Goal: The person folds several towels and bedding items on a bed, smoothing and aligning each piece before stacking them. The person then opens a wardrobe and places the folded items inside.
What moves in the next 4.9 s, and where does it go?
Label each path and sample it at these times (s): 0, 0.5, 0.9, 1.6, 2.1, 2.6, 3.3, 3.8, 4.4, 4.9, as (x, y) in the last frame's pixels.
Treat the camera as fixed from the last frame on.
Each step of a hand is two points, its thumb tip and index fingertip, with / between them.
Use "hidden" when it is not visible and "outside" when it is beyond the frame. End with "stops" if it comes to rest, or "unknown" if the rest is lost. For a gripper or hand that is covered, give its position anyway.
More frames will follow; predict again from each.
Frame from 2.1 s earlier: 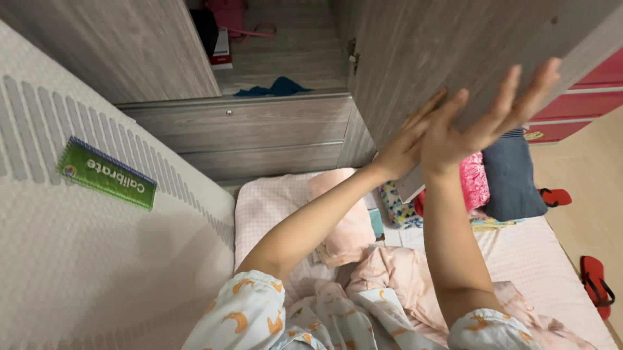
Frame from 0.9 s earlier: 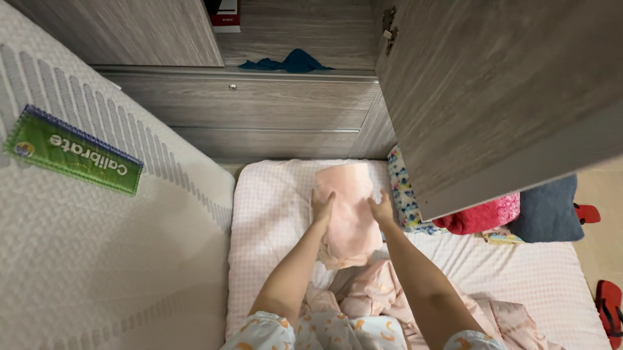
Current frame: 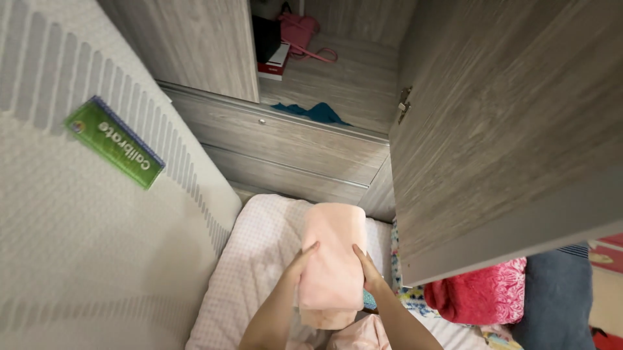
rolled pink towel: (333, 257) (309, 220) (306, 90) (332, 60) (344, 33) (359, 33) (364, 23) (359, 21) stops
left hand: (318, 243)/(313, 246) (299, 200)/(296, 197) (300, 101)/(290, 98) (326, 85)/(321, 75) (349, 93)/(342, 70) (345, 90)/(349, 70) (347, 81)/(351, 58) (336, 85)/(334, 67) (316, 125)/(316, 119) (320, 183)/(320, 179)
right hand: (355, 246)/(353, 248) (345, 216)/(322, 218) (362, 114)/(345, 117) (350, 96)/(375, 81) (349, 102)/(359, 72) (360, 99)/(367, 72) (364, 86)/(374, 62) (361, 98)/(385, 86) (359, 156)/(366, 148) (356, 208)/(368, 199)

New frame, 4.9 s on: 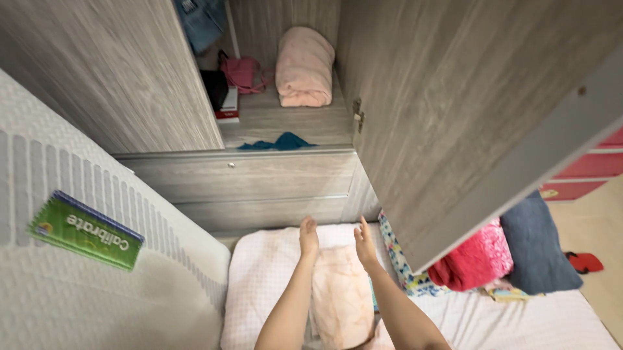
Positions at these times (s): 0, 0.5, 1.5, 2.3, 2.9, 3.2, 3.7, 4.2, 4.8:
folded peach striped towel: (342, 296) (340, 299) (339, 289) (327, 226) (294, 114) (294, 83) (297, 64) (298, 40) (299, 61)
left hand: (313, 217)/(311, 212) (325, 274)/(306, 275) (329, 284)/(309, 282) (309, 228)/(318, 230) (292, 127)/(303, 132) (274, 100)/(296, 100) (273, 111)/(289, 106) (270, 117)/(277, 114) (269, 116)/(278, 115)
right hand: (354, 228)/(361, 215) (365, 278)/(373, 264) (350, 285)/(355, 279) (348, 223)/(332, 224) (350, 123)/(329, 119) (342, 87)/(325, 84) (336, 77)/(322, 76) (334, 50)/(320, 50) (327, 73)/(321, 76)

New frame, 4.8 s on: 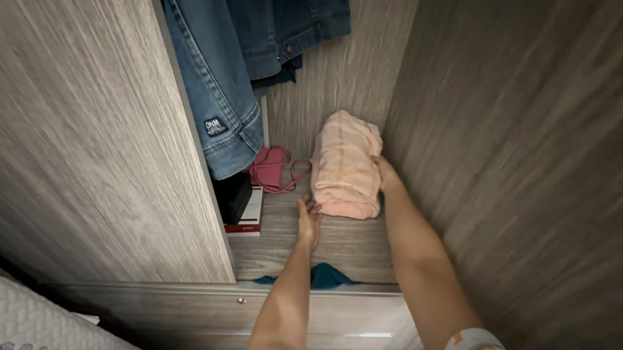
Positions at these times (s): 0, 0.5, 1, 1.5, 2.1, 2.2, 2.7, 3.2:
folded peach striped towel: (347, 156) (348, 176) stops
left hand: (297, 200)/(308, 196) (304, 192)/(305, 189) (304, 200)/(305, 200) (331, 284)/(342, 265) outside/(327, 346) outside outside outside
right hand: (370, 155)/(362, 155) (376, 189)/(390, 183) (373, 246)/(376, 236) (389, 303)/(388, 286) outside outside outside outside

